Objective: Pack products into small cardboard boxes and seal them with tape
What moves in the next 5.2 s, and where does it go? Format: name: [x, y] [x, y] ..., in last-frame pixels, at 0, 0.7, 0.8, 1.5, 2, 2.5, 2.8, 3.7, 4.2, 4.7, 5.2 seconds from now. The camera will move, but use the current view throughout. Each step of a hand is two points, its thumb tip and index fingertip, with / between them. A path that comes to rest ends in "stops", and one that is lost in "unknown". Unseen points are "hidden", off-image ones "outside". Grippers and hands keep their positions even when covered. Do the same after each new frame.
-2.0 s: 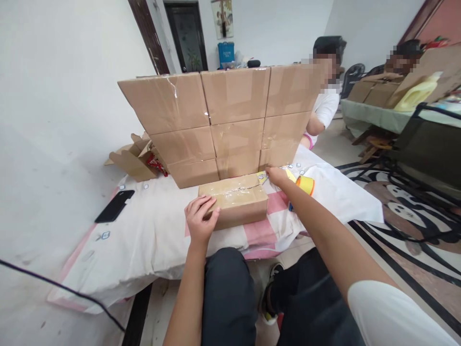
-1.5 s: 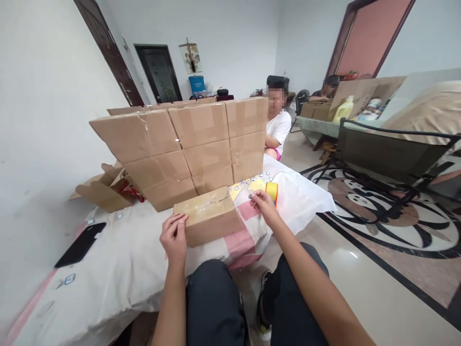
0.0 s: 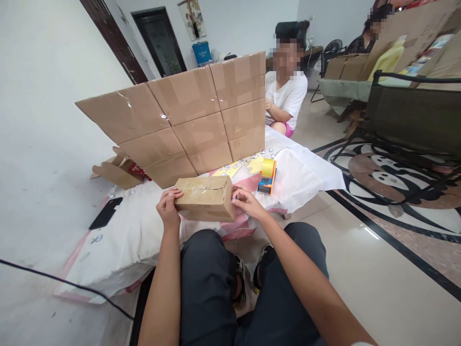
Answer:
taped cardboard box: [205, 198] [202, 201] [203, 199] [202, 194] [198, 194] [197, 183] [253, 150] [297, 139] stops
cardboard box with yellowish tape: [117, 169] [117, 169] [117, 169] [117, 169] [117, 169] [117, 169] [117, 169] [117, 169] [117, 169] [112, 167] [86, 177]
red snack packet: [137, 172] [137, 172] [137, 172] [137, 172] [137, 172] [137, 172] [137, 172] [137, 172] [137, 172] [128, 169] [115, 172]
small white sticker: [235, 199] [224, 214] [224, 212] hidden hidden hidden hidden [303, 145] stops
left hand: [171, 194]/[181, 195] [201, 208]/[202, 203] [210, 214]/[207, 202] [216, 213]/[204, 198] [215, 211]/[199, 199] [216, 207]/[202, 194] [264, 181]/[263, 165] [290, 144]/[292, 132] [142, 199]/[145, 199] [129, 170]/[100, 177] [104, 185]/[79, 191]
right hand: [231, 201]/[234, 201] [224, 212]/[228, 201] [223, 212]/[227, 201] [222, 210]/[225, 201] [218, 208]/[220, 197] [225, 199]/[223, 188] [274, 182]/[282, 167] [294, 175]/[304, 167] [236, 180]/[238, 183] [139, 190]/[133, 187] [123, 196]/[118, 187]

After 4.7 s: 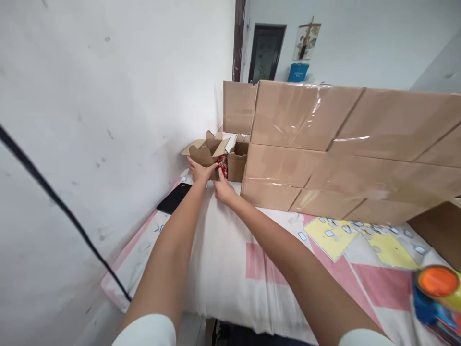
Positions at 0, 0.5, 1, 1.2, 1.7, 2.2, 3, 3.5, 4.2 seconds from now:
cardboard box with yellowish tape: [205, 154] [187, 158] [271, 244] [369, 267] [352, 261] [337, 268] [395, 313] [375, 302] [355, 283]
red snack packet: [222, 165] [214, 165] [336, 321] [393, 335] [384, 322] hidden [394, 313] [394, 313] hidden
left hand: [215, 164]/[188, 158] [196, 174]/[171, 167] [258, 289]/[232, 239] [336, 310]/[301, 231] [311, 275]/[303, 237] [296, 281]/[290, 257] [336, 320]/[305, 251] [351, 340]/[308, 262] [305, 268]/[295, 245]
right hand: [217, 192]/[212, 184] [205, 194]/[203, 180] [317, 338]/[299, 326] outside/[350, 316] [386, 330]/[364, 292] unknown

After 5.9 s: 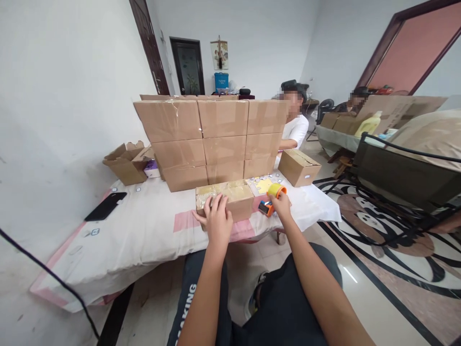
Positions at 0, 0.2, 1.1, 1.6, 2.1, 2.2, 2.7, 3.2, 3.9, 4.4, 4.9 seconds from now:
orange and blue tape dispenser: [272, 199] [270, 193] [285, 201] [283, 205] [276, 211] [278, 208] [289, 199] [290, 200] [292, 203] [296, 204] [298, 206]
strip of clear tape: hidden hidden hidden hidden hidden hidden [274, 217] [282, 224] stops
left hand: [225, 209]/[228, 197] [226, 209]/[229, 198] [228, 210]/[228, 199] [246, 212]/[244, 204] [266, 216]/[270, 222] [269, 217]/[273, 223] [278, 225]/[277, 233] [282, 230]/[278, 238] [288, 233]/[284, 240] [278, 223]/[276, 236] [281, 224]/[279, 235]
right hand: [268, 190]/[271, 193] [268, 188]/[268, 188] [280, 194]/[278, 191] [277, 198]/[276, 194] [282, 203]/[274, 212] [284, 202]/[278, 213] [300, 190]/[292, 201] [299, 190]/[291, 200] [294, 195]/[291, 191] [296, 198]/[293, 195] [301, 197]/[296, 195]

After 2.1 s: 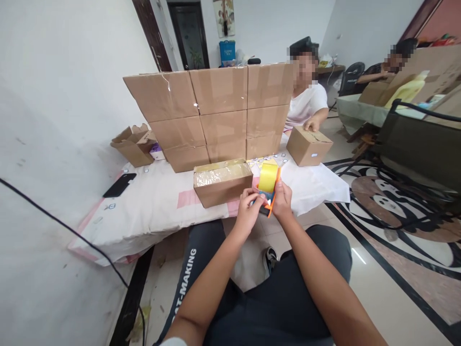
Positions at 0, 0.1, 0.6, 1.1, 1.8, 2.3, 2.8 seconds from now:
orange and blue tape dispenser: [267, 187] [270, 185] [285, 176] [286, 178] [290, 181] [293, 181] [295, 183]
strip of clear tape: hidden hidden [271, 196] [279, 203] stops
left hand: [262, 195]/[267, 201] [265, 196]/[270, 202] [274, 203]/[273, 211] [278, 208]/[274, 216] [282, 211]/[279, 218] [275, 202]/[273, 215] [278, 203]/[277, 214]
right hand: [279, 181]/[271, 191] [281, 180]/[276, 192] [300, 168]/[292, 180] [299, 168]/[291, 179] [294, 173]/[291, 169] [295, 176]/[293, 174] [301, 175]/[297, 173]

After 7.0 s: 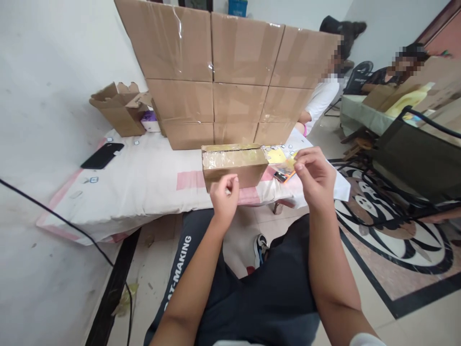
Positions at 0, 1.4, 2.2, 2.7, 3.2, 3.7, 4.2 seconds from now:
cardboard box with yellowish tape: [233, 166] [230, 165] [231, 165] [231, 166] [230, 167] [312, 114] [314, 139]
strip of clear tape: [265, 171] [230, 155] [228, 154] [229, 155] hidden hidden hidden
left hand: [236, 177]/[236, 174] [230, 172]/[232, 164] [233, 173]/[234, 168] [233, 172]/[234, 169] [228, 173]/[227, 168] [223, 172]/[218, 163] [234, 177]/[231, 171]
right hand: [294, 163]/[294, 168] [235, 159]/[241, 148] [235, 147]/[235, 148] [232, 149]/[233, 151] [252, 161]/[252, 143] [322, 140]/[360, 125] [308, 150]/[334, 143]

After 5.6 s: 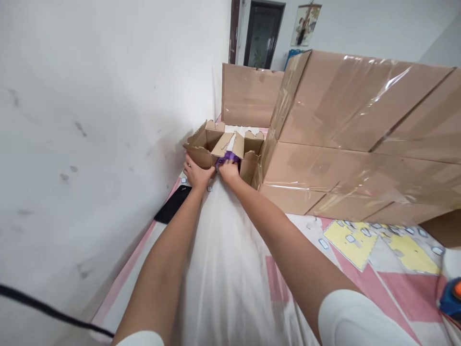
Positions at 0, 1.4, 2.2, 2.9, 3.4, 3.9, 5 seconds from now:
cardboard box with torn flaps: [207, 149] [313, 274] [335, 282] [359, 315] [359, 312] outside outside
purple tissue pack: [228, 160] outside [340, 294] [310, 287] [316, 294] [366, 330] hidden
left hand: [212, 167]/[185, 153] [282, 316]/[258, 270] [292, 333]/[272, 271] [296, 337]/[277, 263] [296, 340]/[281, 271] outside/[331, 335] [338, 330]/[335, 292]
right hand: [222, 169]/[222, 168] outside/[386, 307] [344, 323]/[307, 248] [324, 295]/[287, 272] [328, 309]/[293, 284] outside/[460, 304] outside/[430, 291]

